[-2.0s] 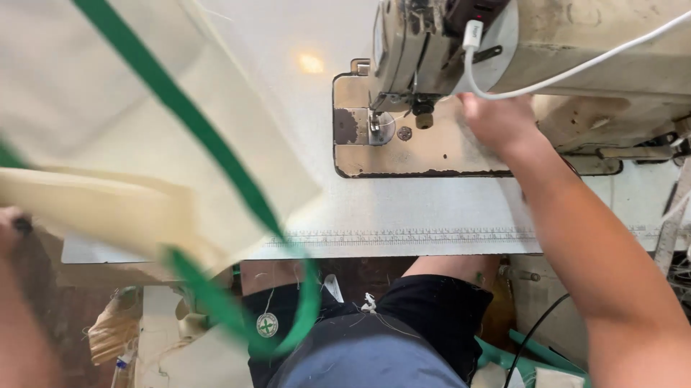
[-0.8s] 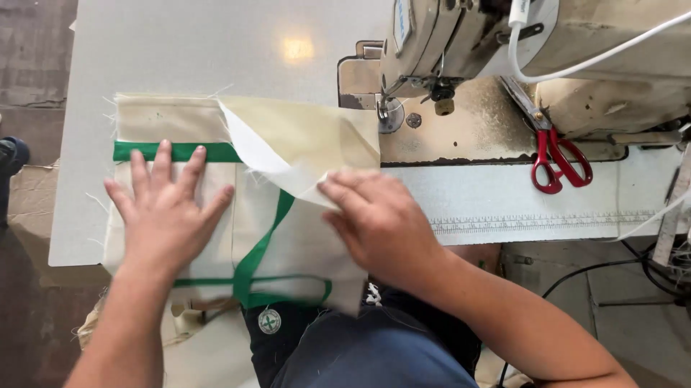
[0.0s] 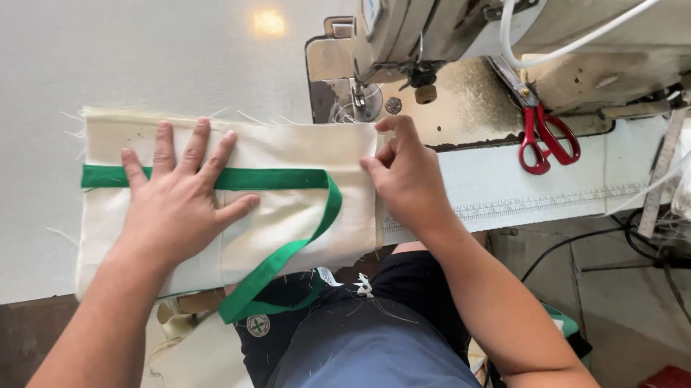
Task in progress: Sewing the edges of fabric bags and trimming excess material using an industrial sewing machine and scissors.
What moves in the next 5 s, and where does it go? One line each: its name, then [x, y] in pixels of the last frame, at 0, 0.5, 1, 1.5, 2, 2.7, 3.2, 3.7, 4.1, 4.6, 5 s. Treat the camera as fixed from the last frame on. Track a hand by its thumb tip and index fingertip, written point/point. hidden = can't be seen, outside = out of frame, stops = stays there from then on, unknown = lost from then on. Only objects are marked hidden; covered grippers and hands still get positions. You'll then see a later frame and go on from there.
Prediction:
cream fabric bag with green handles: [232, 203] [234, 203] [231, 190] [234, 189] [235, 198] [235, 195] [227, 199] [230, 222] [238, 217] [237, 211] [241, 176]
left hand: [260, 197]/[234, 131] [261, 199]/[234, 132] [258, 177]/[217, 110] [259, 176]/[215, 109] [360, 169]/[358, 131] [359, 167]/[360, 119] [106, 303]/[118, 290] [129, 328]/[122, 301] [325, 238]/[323, 215] [377, 214]/[356, 152] [374, 175]/[352, 115]
right hand: [364, 162]/[379, 134] [363, 171]/[363, 146] [361, 152]/[364, 124] [361, 147]/[366, 115] [369, 123]/[367, 87] [406, 296]/[383, 282] [364, 286]/[349, 271] [369, 300]/[369, 309] [363, 297]/[353, 295] [367, 307]/[357, 306] [369, 280]/[353, 276]

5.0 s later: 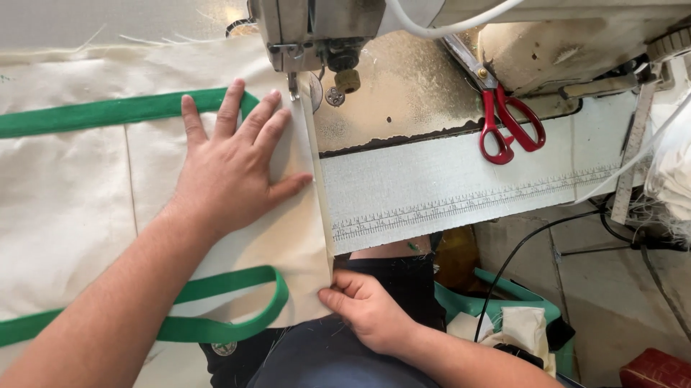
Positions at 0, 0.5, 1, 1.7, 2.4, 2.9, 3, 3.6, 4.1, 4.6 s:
cream fabric bag with green handles: [151, 189] [145, 185] [144, 184] [136, 199] [145, 151] [150, 146] [144, 152] [147, 138] [139, 97] [132, 61]
left hand: [313, 176]/[286, 108] [324, 191]/[286, 108] [303, 274]/[279, 247] [291, 283]/[289, 280] [311, 187]/[297, 119] [307, 239]/[296, 182] [309, 241]/[292, 182] [317, 245]/[303, 172] [310, 201]/[296, 128] [306, 140]/[286, 72]
right hand: [320, 293]/[305, 289] [321, 279]/[309, 273] [333, 266]/[311, 261] [320, 292]/[312, 249] [313, 293]/[320, 233] [327, 299]/[325, 252] [326, 299]/[326, 258] [341, 275]/[323, 248] [332, 232]/[317, 209] [327, 189]/[312, 153]

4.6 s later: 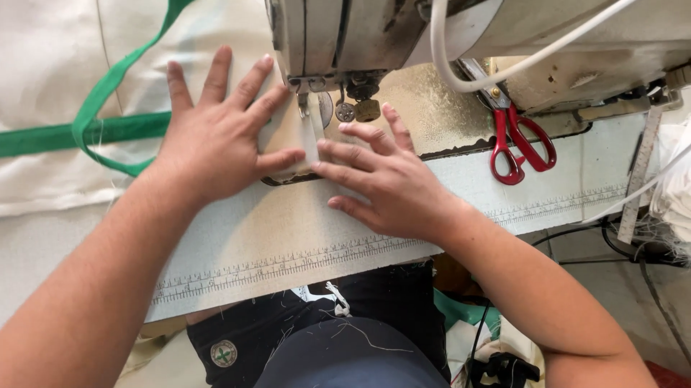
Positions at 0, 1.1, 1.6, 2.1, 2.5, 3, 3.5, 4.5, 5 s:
cream fabric bag with green handles: [130, 70] [79, 25] outside outside [9, 245] [18, 271] [28, 252] [27, 266] [76, 240]
red-handled scissors: [503, 108] [503, 108] [503, 108] [503, 108] [501, 109] [466, 218] [324, 259] [340, 291] [312, 266]
left hand: [309, 152]/[289, 80] [294, 94]/[268, 4] [293, 91]/[267, 3] [133, 9]/outside [258, 232]/[205, 167] [267, 213]/[189, 154] [241, 209]/[183, 153] [194, 228]/[117, 154] [166, 172]/[88, 92]

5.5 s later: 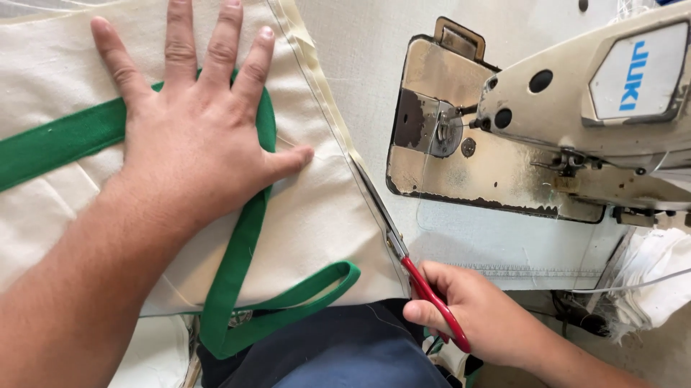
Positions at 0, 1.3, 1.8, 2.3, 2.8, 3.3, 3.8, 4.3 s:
cream fabric bag with green handles: [184, 167] [150, 162] [143, 161] [141, 163] [21, 180] outside outside [6, 187]
red-handled scissors: [403, 254] [356, 147] [341, 115] [324, 80] [402, 199] [362, 221] [339, 200] [367, 279]
left hand: [317, 151]/[267, 25] [316, 153]/[269, 24] [314, 153]/[267, 18] [312, 151]/[266, 20] [230, 295]/[258, 174] [216, 306]/[244, 240] [216, 296]/[242, 236] [232, 158]/[178, 48]
right hand: [402, 307]/[429, 308] [359, 202]/[378, 208] [348, 172]/[367, 185] [331, 132]/[353, 154] [429, 241]/[443, 251] [390, 283]/[423, 251] [362, 261]/[405, 232] [387, 329]/[395, 323]

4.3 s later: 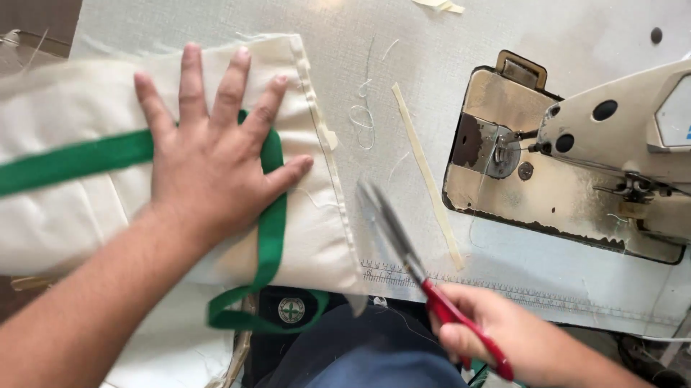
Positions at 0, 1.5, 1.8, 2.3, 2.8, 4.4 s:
cream fabric bag with green handles: [162, 172] [265, 179] [180, 153] [196, 156] [224, 165] outside
red-handled scissors: [423, 280] [581, 281] [623, 258] [648, 215] stops
left hand: [316, 164]/[286, 76] [388, 216]/[405, 166] [243, 65]/outside [334, 120]/[266, 41] [313, 106]/[217, 42] unknown
right hand: [438, 332]/[443, 332] [567, 325]/[580, 342] [593, 278]/[600, 296] [445, 224]/[462, 169] [413, 237]/[417, 171] outside

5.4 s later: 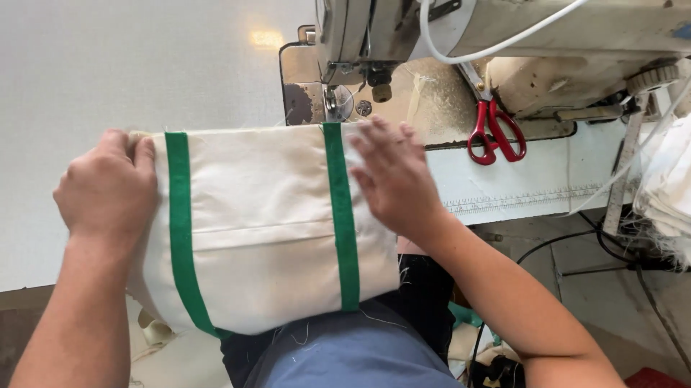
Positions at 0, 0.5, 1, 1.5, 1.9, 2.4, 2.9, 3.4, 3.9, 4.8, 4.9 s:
cream fabric bag with green handles: [265, 226] [257, 208] [262, 191] [262, 188] [258, 190] [261, 190] [259, 189] [256, 185] [253, 176] [256, 149] [256, 145]
left hand: [144, 141]/[134, 153] [341, 187]/[338, 132] [343, 179]/[335, 129] [341, 170]/[332, 120] [344, 179]/[333, 119] [343, 181]/[334, 119] [344, 180]/[332, 119] [337, 196]/[323, 134] [333, 183]/[321, 119] [325, 124]/[318, 78] [324, 120]/[313, 79]
right hand: [352, 171]/[351, 137] [341, 192]/[340, 135] [341, 165]/[337, 113] [339, 154]/[337, 103] [406, 140]/[417, 90] [534, 134]/[546, 117] [358, 221]/[353, 182] [346, 233]/[340, 189] [341, 223]/[336, 176] [337, 178]/[333, 127] [336, 173]/[332, 122]

